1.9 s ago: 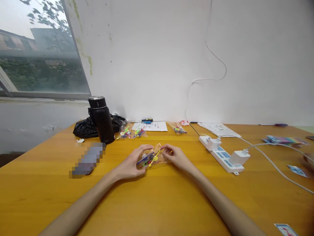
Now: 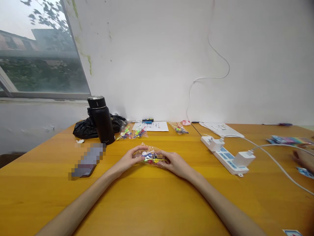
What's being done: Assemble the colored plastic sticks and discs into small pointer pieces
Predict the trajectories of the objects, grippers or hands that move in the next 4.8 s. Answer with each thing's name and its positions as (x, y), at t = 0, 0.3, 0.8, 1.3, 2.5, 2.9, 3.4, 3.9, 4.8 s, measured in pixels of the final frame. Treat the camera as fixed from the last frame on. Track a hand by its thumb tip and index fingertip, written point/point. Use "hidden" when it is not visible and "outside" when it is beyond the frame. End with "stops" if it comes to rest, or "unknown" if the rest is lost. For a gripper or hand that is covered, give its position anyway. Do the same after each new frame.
clear plastic bag: (150, 155) (151, 156) (151, 156) (146, 150) (145, 144) (148, 149) (153, 154) (155, 155) (143, 142)
green plastic stick: hidden hidden hidden (139, 156) (139, 152) (144, 155) hidden hidden (169, 143)
green plastic disc: hidden hidden (146, 161) (141, 155) (141, 150) (146, 154) (151, 159) (152, 161) (171, 143)
red stick with disc: (150, 162) (150, 163) (150, 163) (146, 157) (146, 151) (151, 155) (156, 162) hidden hidden
blue stick with disc: (151, 157) (152, 158) (154, 159) (160, 157) (162, 161) stops
yellow stick with disc: (156, 161) (156, 163) (158, 164) (167, 161) (170, 162) stops
left hand: (146, 156)/(149, 148) (146, 153)/(151, 149) (145, 154)/(150, 148) (138, 146)/(141, 142) (136, 147)/(138, 138) (140, 152)/(143, 140) (145, 159)/(150, 143) (147, 161)/(152, 144) (133, 145)/(135, 136)
right hand: (157, 163)/(153, 152) (157, 165)/(153, 149) (160, 165)/(160, 159) (168, 161)/(166, 156) (167, 157)/(164, 147) (165, 153)/(159, 151) (159, 164)/(151, 155) (158, 165)/(150, 160) (174, 144)/(171, 143)

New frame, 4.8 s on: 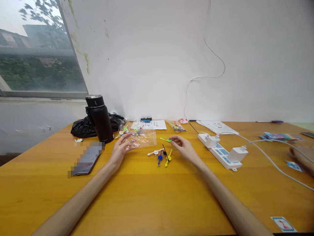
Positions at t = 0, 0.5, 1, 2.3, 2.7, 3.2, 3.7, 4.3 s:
clear plastic bag: (141, 140) (131, 139) (130, 139) (127, 138) stops
green plastic stick: (167, 140) (166, 144) (165, 145) (166, 145) (166, 145) (163, 147) stops
green plastic disc: (169, 140) (168, 145) (167, 145) (168, 145) (168, 145) (164, 148) stops
left hand: (132, 143)/(133, 134) (122, 139)/(123, 135) (124, 143)/(123, 137) (137, 150)/(143, 154) (152, 153)/(153, 151) (150, 153)/(152, 151) (148, 154)/(151, 152) (148, 154)/(151, 154)
right hand: (171, 142)/(169, 140) (171, 145)/(167, 145) (171, 144)/(167, 145) (174, 143)/(170, 141) (173, 145)/(170, 144) (170, 147)/(166, 146) (177, 144)/(173, 142) (175, 145)/(170, 145)

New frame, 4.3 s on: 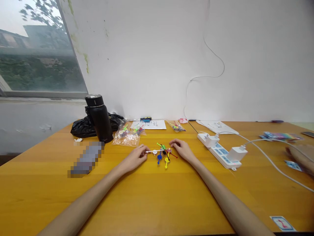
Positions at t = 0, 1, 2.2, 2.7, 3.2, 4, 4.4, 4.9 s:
white plastic stick: (154, 151) (154, 151) (154, 150) (153, 144) (153, 149) (153, 149) (153, 145) (155, 151)
left hand: (148, 154)/(151, 154) (149, 154)/(151, 155) (148, 148)/(148, 155) (147, 144)/(148, 151) (150, 146)/(150, 150) (150, 145)/(151, 147) (154, 150)/(153, 150) (155, 151)/(156, 157)
right hand: (174, 145)/(170, 145) (174, 145)/(170, 145) (171, 145)/(167, 147) (168, 143)/(164, 143) (158, 151)/(156, 152) (157, 152)/(154, 152) (157, 152)/(155, 152) (156, 151)/(152, 147)

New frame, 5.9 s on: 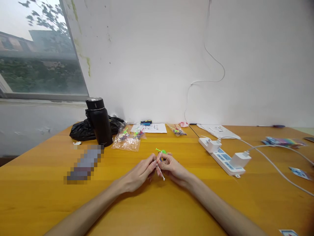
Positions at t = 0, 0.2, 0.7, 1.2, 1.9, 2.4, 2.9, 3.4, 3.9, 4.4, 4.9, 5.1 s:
white plastic stick: (160, 170) (161, 171) (172, 139) (163, 139) stops
white plastic disc: (155, 163) (156, 165) (152, 157) (149, 153) (154, 156) (165, 148) (187, 145) stops
green plastic stick: (162, 151) (162, 151) (162, 151) (162, 151) (162, 151) (162, 151) (162, 151) (161, 152) (160, 153) (160, 147) (155, 151) (158, 152)
green plastic disc: (164, 152) (164, 152) (164, 152) (164, 152) (164, 152) (164, 152) (164, 152) (162, 153) (161, 154) (163, 147) (154, 155) (155, 157)
left hand: (157, 162)/(159, 173) (158, 166)/(158, 171) (153, 158)/(153, 163) (151, 152)/(151, 156) (155, 156)/(155, 161) (151, 152)/(156, 157) (152, 152)/(156, 160) (151, 153)/(156, 160) (153, 154)/(156, 160) (153, 155)/(155, 155) (156, 158)/(154, 153) (154, 154)/(154, 154)
right hand: (158, 162)/(158, 164) (159, 163)/(160, 165) (174, 142)/(173, 141) (165, 140)/(165, 140) (158, 159)/(155, 153) (166, 149)/(167, 148) (186, 145)/(190, 146) (165, 152)/(167, 154) (165, 151)/(164, 152) (165, 146)/(164, 147) (158, 158)/(155, 157) (159, 157)/(154, 154)

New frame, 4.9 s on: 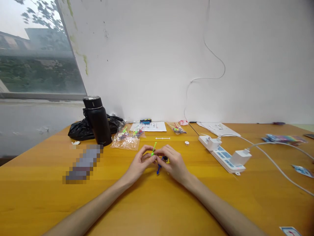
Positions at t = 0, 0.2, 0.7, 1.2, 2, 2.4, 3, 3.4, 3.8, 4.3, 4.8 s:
green plastic stick: (154, 150) (157, 151) (156, 151) (154, 153) (156, 157) (159, 154) (165, 159) (167, 151) (155, 151) (164, 139) (163, 140)
green plastic disc: (153, 154) (155, 156) (155, 155) (153, 156) (155, 157) (156, 160) (157, 167) (146, 163) (146, 160) (146, 156) (146, 154)
left hand: (156, 157)/(154, 151) (154, 153)/(154, 152) (152, 152)/(155, 153) (157, 158)/(155, 156) (157, 159)/(155, 161) (158, 161)/(155, 163) (161, 168)/(159, 168) (152, 157)/(153, 154) (154, 153)/(150, 156) (146, 157)/(147, 150) (151, 154)/(151, 146)
right hand: (157, 157)/(155, 156) (158, 156)/(154, 153) (156, 161)/(152, 152) (157, 162)/(149, 153) (155, 163)/(155, 157) (156, 165)/(156, 162) (161, 170)/(161, 170) (161, 152)/(161, 155) (161, 150)/(158, 150) (172, 140)/(171, 140) (171, 143)/(167, 139)

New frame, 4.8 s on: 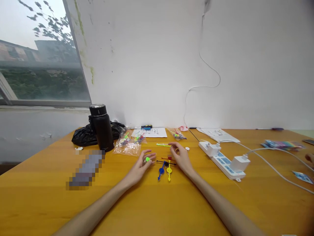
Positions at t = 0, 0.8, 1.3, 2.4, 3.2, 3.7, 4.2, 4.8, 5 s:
green plastic disc: (148, 159) (157, 157) (181, 148) stops
red stick with disc: (169, 158) (169, 158) (169, 158) (153, 159) (154, 157) (154, 162) stops
left hand: (152, 159)/(152, 152) (153, 159)/(155, 153) (149, 155)/(151, 156) (157, 164)/(155, 161) (154, 160)/(154, 156) (153, 157)/(155, 161) (154, 161)/(155, 165) stops
right hand: (171, 148)/(168, 145) (160, 158)/(156, 154) (181, 148)/(182, 148) (156, 158)/(156, 162) (154, 162)/(151, 160) (154, 160)/(151, 156) (157, 156)/(152, 163) (156, 157)/(156, 165) (157, 156)/(157, 164)

